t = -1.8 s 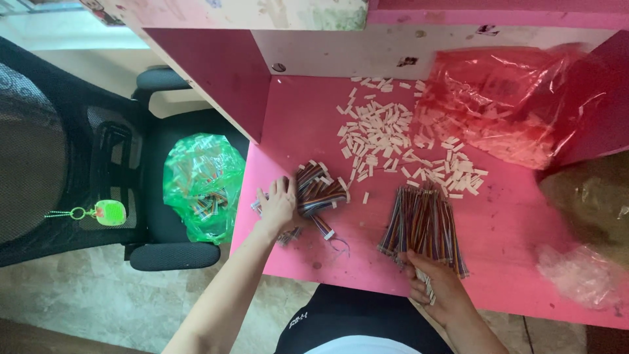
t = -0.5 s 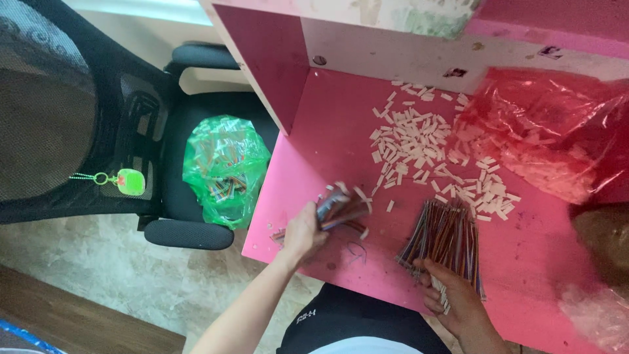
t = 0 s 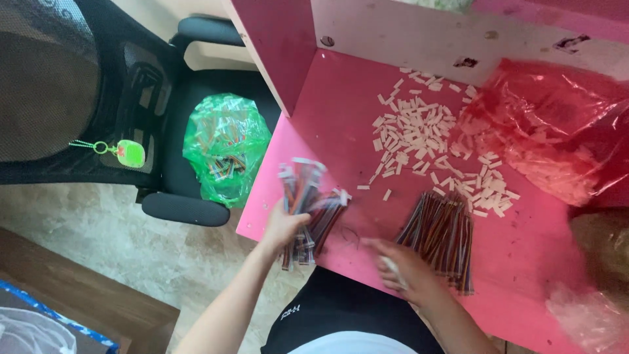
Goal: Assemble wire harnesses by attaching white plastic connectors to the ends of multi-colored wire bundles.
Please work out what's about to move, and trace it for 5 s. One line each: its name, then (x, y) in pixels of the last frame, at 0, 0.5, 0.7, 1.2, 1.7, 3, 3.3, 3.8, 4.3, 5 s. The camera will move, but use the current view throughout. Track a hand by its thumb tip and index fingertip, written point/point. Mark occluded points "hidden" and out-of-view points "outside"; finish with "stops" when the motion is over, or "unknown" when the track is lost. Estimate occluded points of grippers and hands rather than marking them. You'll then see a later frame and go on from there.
wire bundle with white connectors: (303, 211) (321, 221) (325, 214) (289, 206) (320, 158) (479, 165) outside stops
multi-colored wire bundle without connectors: (438, 238) (438, 238) (438, 238) (438, 238) (438, 238) (438, 238) (438, 238) (438, 238) (531, 203) (493, 197)
bright green plastic bag: (226, 148) (226, 148) (226, 148) (226, 148) (226, 148) (480, 165) (628, 103) stops
small white paper label: (394, 271) (348, 255) (355, 251) (419, 239) (463, 227) hidden outside hidden hidden outside
left hand: (308, 215)/(304, 202) (328, 229)/(306, 216) (331, 226)/(308, 214) (285, 215)/(283, 212) (304, 171)/(286, 173) (413, 175)/(397, 176) (413, 197)/(392, 172) (555, 219)/(554, 200) (564, 266)/(580, 232) (518, 195)/(492, 188)
right hand: (378, 244)/(364, 244) (330, 242)/(336, 246) (333, 238)/(343, 245) (375, 233)/(362, 228) (400, 232)/(387, 228) (469, 131)/(472, 150) (522, 241)/(489, 226) (597, 243)/(563, 228) (626, 239)/(605, 230) (511, 218)/(511, 218)

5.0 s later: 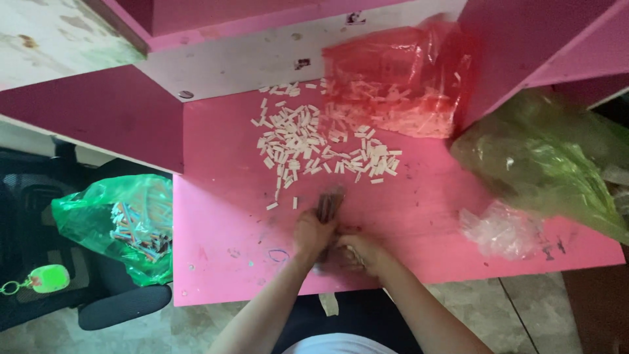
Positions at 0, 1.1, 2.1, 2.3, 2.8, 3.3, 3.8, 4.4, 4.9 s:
multi-colored wire bundle without connectors: (325, 224) (301, 230) (272, 252) stops
small white paper label: (355, 256) (322, 234) stops
olive green plastic bag: (545, 162) (545, 162) (578, 226) (553, 219) (548, 215) (543, 210) (546, 218) (584, 228) (522, 237)
clear plastic bag of wires: hidden hidden hidden hidden hidden hidden hidden (600, 264) (397, 286)
left hand: (336, 219)/(320, 217) (301, 228)/(290, 215) (336, 205)/(334, 190) (343, 220)/(337, 201) (389, 237)/(382, 213) (465, 251)/(461, 247) (484, 258)/(488, 237) (556, 260)/(547, 231) (386, 244)/(415, 255)
right hand: (338, 241)/(338, 241) (344, 225)/(350, 210) (515, 253)/(512, 229) (563, 257)/(552, 247) (573, 205)/(593, 183) (549, 197)/(550, 179) (500, 195)/(490, 198) (627, 328)/(605, 316) (398, 309)/(382, 294)

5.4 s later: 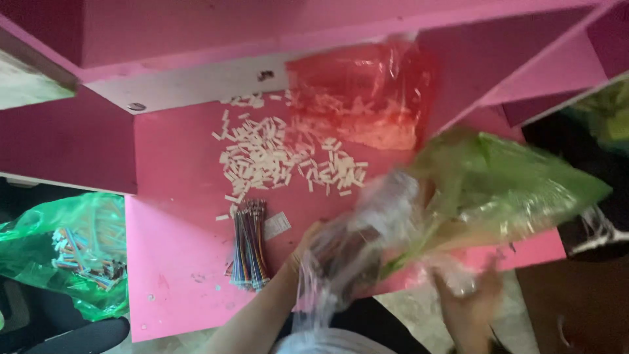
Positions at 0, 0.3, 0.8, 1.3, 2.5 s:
clear plastic bag of wires: (352, 251) (359, 233) (353, 269) (350, 270) (347, 290)
crumpled clear plastic bag: (452, 274) (451, 261) (450, 237) (290, 267) (395, 247)
left hand: (332, 235)/(351, 229) (337, 235)/(355, 231) (314, 241)/(320, 232) (296, 236)/(293, 219) (360, 261)/(368, 255)
right hand: (401, 302)/(426, 271) (397, 276)/(407, 241) (451, 263)/(447, 217) (351, 228)/(355, 206) (358, 307)/(351, 280)

